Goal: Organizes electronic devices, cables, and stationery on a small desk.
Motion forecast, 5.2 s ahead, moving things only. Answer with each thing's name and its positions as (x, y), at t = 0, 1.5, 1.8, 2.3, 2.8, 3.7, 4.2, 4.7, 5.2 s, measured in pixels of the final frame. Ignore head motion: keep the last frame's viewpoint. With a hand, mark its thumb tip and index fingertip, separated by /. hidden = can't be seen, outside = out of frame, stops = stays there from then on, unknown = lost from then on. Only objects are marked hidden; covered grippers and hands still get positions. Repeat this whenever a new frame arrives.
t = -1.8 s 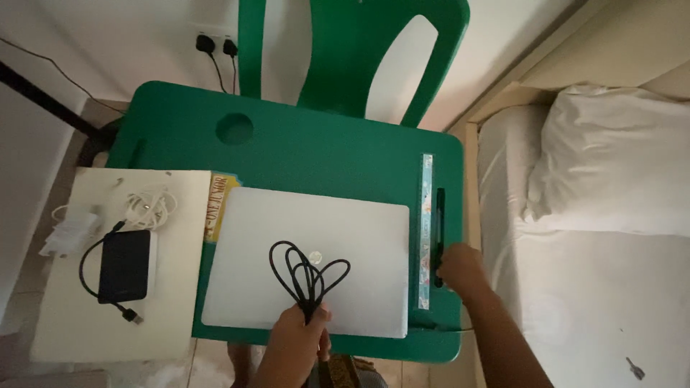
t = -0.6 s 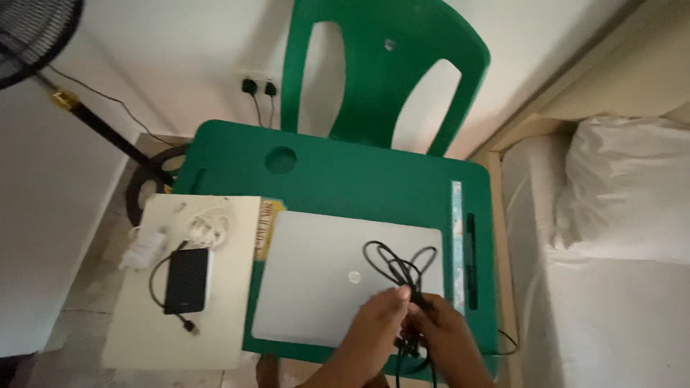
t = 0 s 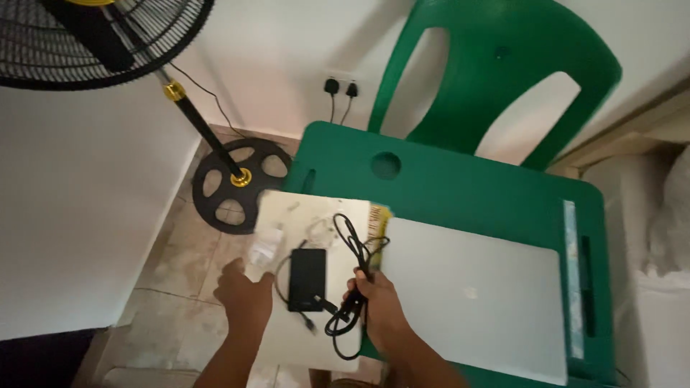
long bundled black cable: (358, 282) (314, 263) (306, 249) (330, 230) (342, 251) (348, 235) (308, 219) (262, 222) (263, 229)
short black USB cable: (277, 282) (277, 282) (277, 282) (277, 282) (277, 282) (305, 247) (235, 284) (249, 227) (247, 240)
black portable hard drive: (307, 279) (308, 274) (308, 262) (334, 253) (333, 284) (348, 265) (313, 249) (309, 242) (314, 242)
cream notebook: (310, 280) (309, 282) (308, 278) (316, 237) stops
left hand: (271, 273)/(241, 259) (265, 244)/(273, 244) (263, 239)/(272, 241) (284, 193)/(281, 199) (277, 221)/(268, 201) (299, 251)/(290, 248) (228, 240)/(236, 236) (247, 215)/(279, 236) (278, 230)/(291, 246)
right hand: (358, 271)/(352, 273) (286, 289)/(332, 289) (287, 274)/(330, 268) (309, 258)/(351, 256) (308, 289)/(359, 283) (320, 268)/(366, 269) (292, 260)/(336, 246) (274, 242)/(289, 246) (279, 248)/(302, 242)

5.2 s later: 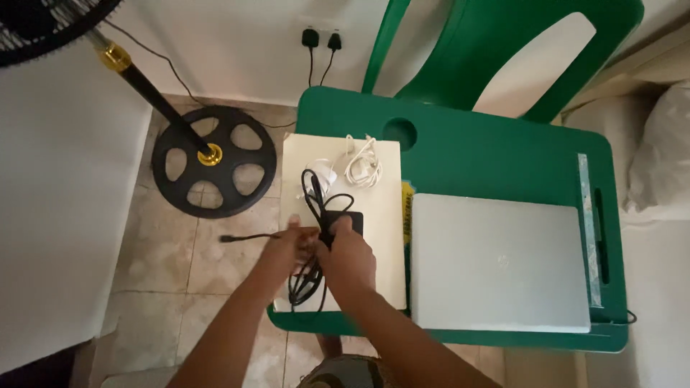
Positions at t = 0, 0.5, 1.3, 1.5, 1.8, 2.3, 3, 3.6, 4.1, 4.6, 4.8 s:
long bundled black cable: (319, 232) (311, 242) (365, 244) (382, 240) (382, 240) (382, 240) (382, 240) (389, 229) stops
short black USB cable: (270, 236) (266, 239) (282, 235) (276, 238) (305, 245) (360, 258) (319, 195) (331, 174) (315, 191) (302, 194) (287, 183)
black portable hard drive: (347, 228) (352, 232) (342, 247) (342, 247) (347, 233) (334, 248) (320, 259) stops
white plug charger: (320, 179) (320, 179) (320, 179) (320, 179) (320, 179) (320, 179) (320, 179) (344, 199) stops
coiled white cable: (362, 165) (362, 165) (362, 165) (362, 165) (355, 156) (424, 197) (361, 245) stops
left hand: (299, 220)/(315, 234) (289, 218)/(306, 225) (305, 226)/(305, 227) (294, 225)/(300, 234) (363, 226)/(322, 219) (361, 259)/(314, 240) (314, 189)/(287, 169) (337, 168)/(317, 166) (310, 193)/(332, 199) (303, 196)/(311, 188) (294, 160)/(300, 156)
right hand: (315, 243)/(336, 231) (308, 247)/(333, 242) (367, 237)/(394, 220) (372, 180)/(395, 166) (341, 172)/(372, 140) (413, 205)/(418, 193) (372, 233)/(405, 213) (386, 237)/(405, 226) (314, 271)/(304, 285) (351, 296)/(349, 296) (374, 292)/(365, 294)

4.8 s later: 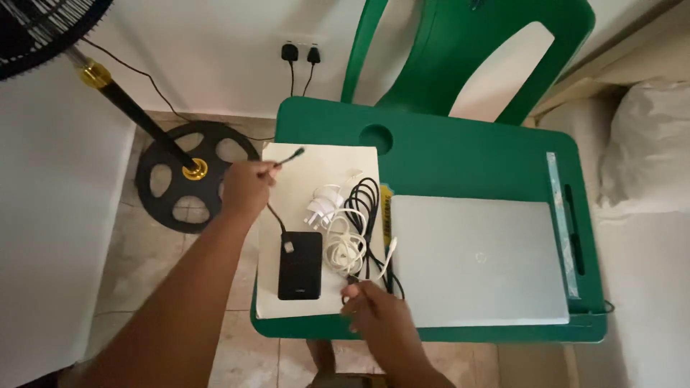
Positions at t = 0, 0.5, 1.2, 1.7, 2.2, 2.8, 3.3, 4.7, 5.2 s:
long bundled black cable: (364, 235) (355, 231) (377, 246) stops
short black USB cable: (267, 194) (254, 166) (289, 209) stops
cream notebook: (321, 228) (321, 228) (321, 228) (318, 235) (339, 234) stops
silver HP laptop: (479, 259) (479, 259) (479, 259) (479, 259) (479, 259) (477, 252) (484, 247) (505, 259) (501, 254)
left hand: (273, 171)/(279, 167) (261, 159)/(270, 149) (268, 213)/(253, 200) (265, 228)/(256, 216) (352, 292)/(352, 291) (421, 282)/(418, 286) (417, 324)/(407, 331) (535, 306)/(499, 256) (536, 304)/(498, 255)
right hand: (352, 295)/(345, 298) (368, 276)/(355, 282) (393, 261)/(386, 260) (395, 270)/(397, 266) (528, 293)/(567, 298) (502, 256)/(530, 218) (504, 254)/(531, 216) (586, 318)/(591, 295) (582, 306)/(577, 296)

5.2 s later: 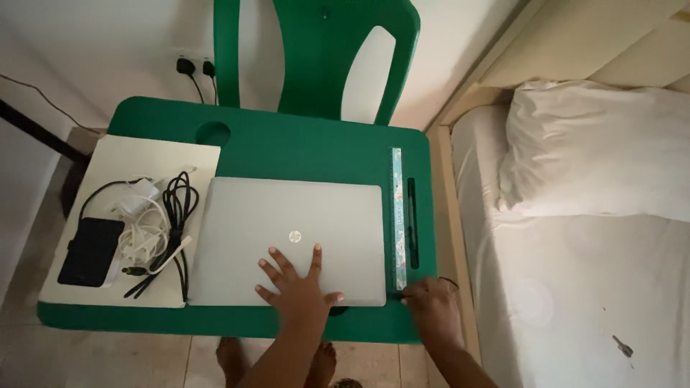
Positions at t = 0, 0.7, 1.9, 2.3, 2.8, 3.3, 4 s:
short black USB cable: (92, 194) (92, 194) (92, 194) (92, 194) (92, 194) (92, 194) (120, 191)
black portable hard drive: (92, 252) (92, 252) (92, 252) (92, 252) (92, 252) (88, 246) (41, 246)
coiled white cable: (142, 241) (142, 241) (142, 241) (165, 242) (158, 252) (165, 254) (166, 252)
light blue patterned ruler: (399, 219) (386, 209) (403, 225) stops
left hand: (345, 297)/(315, 246) (341, 308)/(318, 257) (142, 320)/(135, 304) (135, 272)/(139, 238) (146, 287)/(155, 247) (111, 275)/(89, 234) (115, 204)/(106, 193)
right hand: (406, 301)/(405, 291) (394, 265)/(386, 238) (300, 266)/(308, 250) (189, 251)/(200, 255) (188, 256)/(201, 246) (187, 242)/(190, 240) (191, 220)/(205, 217)

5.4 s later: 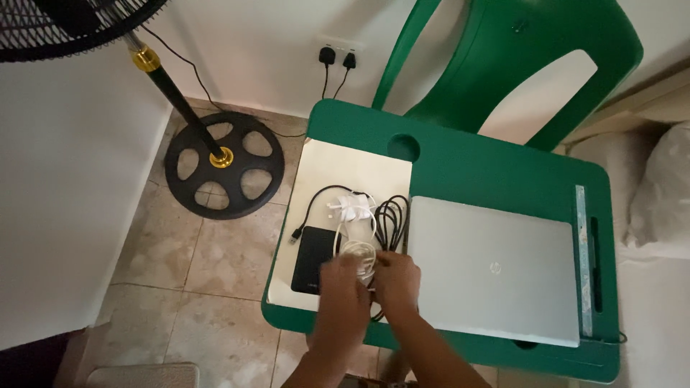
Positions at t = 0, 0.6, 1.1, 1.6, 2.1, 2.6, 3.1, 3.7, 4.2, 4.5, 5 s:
short black USB cable: (318, 193) (318, 193) (318, 193) (319, 176) (345, 143) (358, 166) (359, 148) (357, 152) (371, 158) (367, 164) (351, 163)
left hand: (356, 281)/(357, 256) (350, 257)/(333, 237) (346, 252)/(332, 238) (306, 197)/(298, 190) (316, 145)/(323, 144) (334, 164)/(332, 155) (283, 259)/(265, 234) (371, 160)/(355, 139) (356, 162)/(347, 146) (340, 164)/(348, 164) (325, 173)/(335, 169)
right hand: (377, 260)/(376, 253) (399, 248)/(401, 242) (392, 250)/(392, 251) (407, 244)/(407, 237) (408, 254)/(405, 250) (405, 233)/(404, 231) (400, 198)/(385, 198) (380, 194)/(378, 189) (376, 192)/(383, 180) (383, 190)/(380, 178) (373, 173)/(372, 169)

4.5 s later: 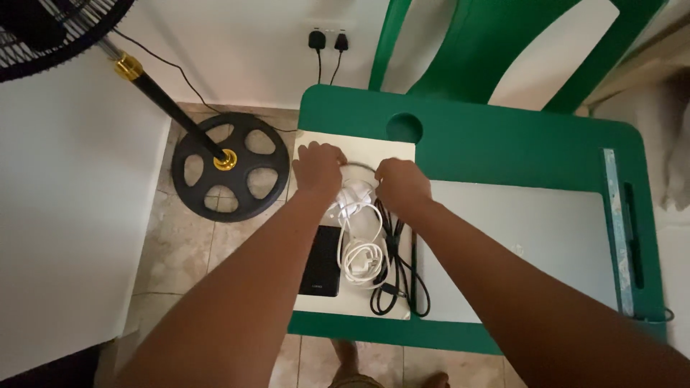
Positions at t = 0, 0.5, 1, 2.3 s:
short black USB cable: (359, 165) (342, 165) (345, 156) (366, 181)
left hand: (335, 165)/(343, 164) (319, 176)/(329, 170) (319, 170)/(326, 164) (318, 248)/(293, 223)
right hand: (382, 189)/(379, 176) (371, 171)/(369, 167) (381, 162)/(373, 157) (457, 239)/(456, 223)

